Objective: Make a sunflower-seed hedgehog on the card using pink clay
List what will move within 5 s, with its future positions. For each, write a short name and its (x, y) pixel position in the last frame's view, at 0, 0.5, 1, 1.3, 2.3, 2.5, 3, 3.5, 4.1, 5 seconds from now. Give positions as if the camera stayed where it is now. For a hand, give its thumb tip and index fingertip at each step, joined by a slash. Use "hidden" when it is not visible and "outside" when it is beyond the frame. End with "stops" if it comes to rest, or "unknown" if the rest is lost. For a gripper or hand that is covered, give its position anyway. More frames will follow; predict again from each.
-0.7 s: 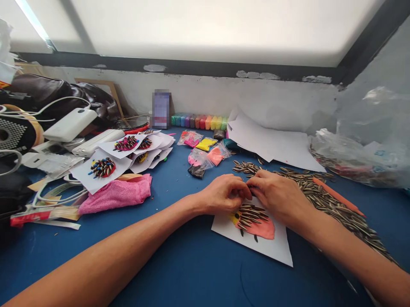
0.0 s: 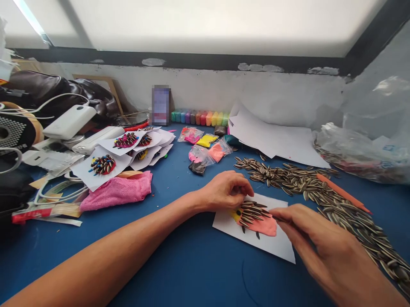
striped sunflower seed: (267, 214) (261, 224) (255, 220) (252, 219) hidden hidden hidden hidden hidden hidden
striped sunflower seed: hidden hidden hidden hidden hidden hidden hidden (284, 228) (265, 231) (253, 224)
right hand: (282, 221)/(272, 218) (272, 225)/(258, 223) (266, 223)/(257, 224) (262, 223)/(256, 225) (304, 199)/(296, 202) (297, 192)/(289, 194) (295, 191)/(293, 194) (286, 228)/(275, 226) (275, 240)/(260, 232) (263, 228)/(256, 231)

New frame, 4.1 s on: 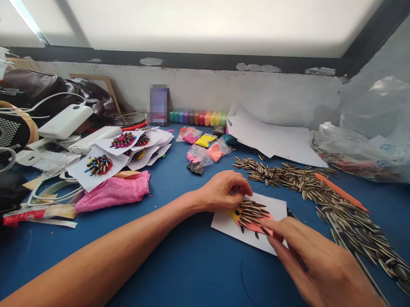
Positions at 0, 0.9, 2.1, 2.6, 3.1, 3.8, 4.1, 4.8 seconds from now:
striped sunflower seed: (265, 230) (253, 224) hidden hidden hidden hidden hidden hidden
striped sunflower seed: hidden hidden hidden hidden (281, 196) (267, 217) (264, 216) (263, 215)
right hand: (275, 240)/(260, 232) (262, 228)/(255, 231) (292, 206)/(286, 209) (268, 181)/(267, 183) (287, 194)/(281, 198) (278, 218)/(271, 221) (276, 218)/(270, 223) (273, 218)/(271, 225)

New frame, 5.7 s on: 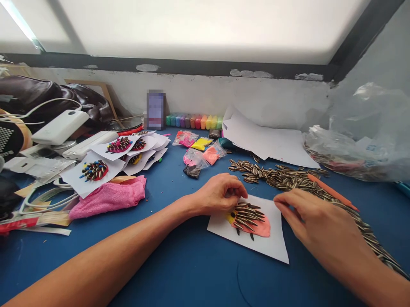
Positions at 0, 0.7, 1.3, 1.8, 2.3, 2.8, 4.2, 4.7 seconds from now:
right hand: (277, 200)/(275, 204) (251, 178)/(248, 182) (272, 225)/(268, 229) (275, 227)/(267, 230) (271, 225)/(263, 227) (266, 225)/(261, 229) (250, 184)/(252, 175) (284, 204)/(276, 209)

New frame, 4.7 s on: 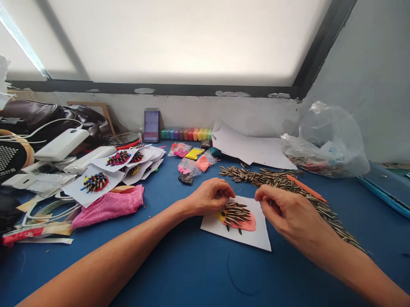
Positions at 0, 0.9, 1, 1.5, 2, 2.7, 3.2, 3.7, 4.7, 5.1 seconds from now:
striped sunflower seed: hidden (258, 198) (258, 207) (250, 221) (249, 224) (246, 222) (244, 222) hidden hidden hidden
striped sunflower seed: hidden hidden hidden hidden hidden hidden hidden hidden (259, 216) (247, 225)
right hand: (262, 198)/(257, 203) (270, 207)/(255, 202) (269, 210)/(254, 208) (263, 222)/(254, 228) (259, 224)/(252, 231) (255, 222)/(248, 227) (256, 220)/(250, 230) (282, 195)/(277, 199) (264, 214)/(259, 220) (258, 224)/(249, 232)

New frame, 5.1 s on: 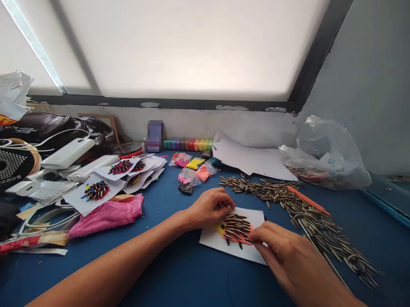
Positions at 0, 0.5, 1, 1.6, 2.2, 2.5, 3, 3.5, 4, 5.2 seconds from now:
right hand: (258, 238)/(249, 246) (253, 237)/(248, 247) (254, 236)/(250, 249) (253, 236)/(249, 250) (275, 213)/(276, 222) (274, 204)/(271, 206) (275, 210)/(267, 211) (249, 240)/(243, 250) (247, 236)/(244, 248) (255, 228)/(256, 240)

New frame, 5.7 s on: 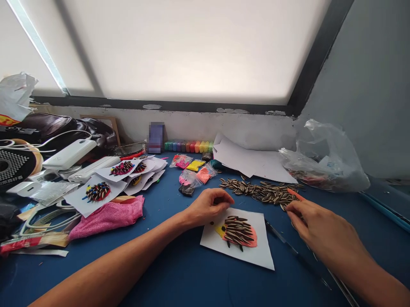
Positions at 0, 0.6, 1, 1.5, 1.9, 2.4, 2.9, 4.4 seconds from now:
striped sunflower seed: hidden hidden hidden (274, 208) (255, 224) (256, 221) (256, 222) (249, 226)
left hand: (227, 205)/(233, 207) (227, 209)/(234, 211) (228, 209)/(234, 211) (228, 209)/(234, 212) (229, 209)/(234, 211) (233, 211)/(244, 214) (239, 216)/(246, 219) (245, 223)/(246, 222)
right hand: (290, 210)/(286, 215) (284, 205)/(279, 209) (288, 212)/(284, 220) (276, 210)/(269, 212) (260, 221)/(255, 227) (262, 219)/(253, 222) (261, 220)/(256, 227) (256, 226)/(250, 235)

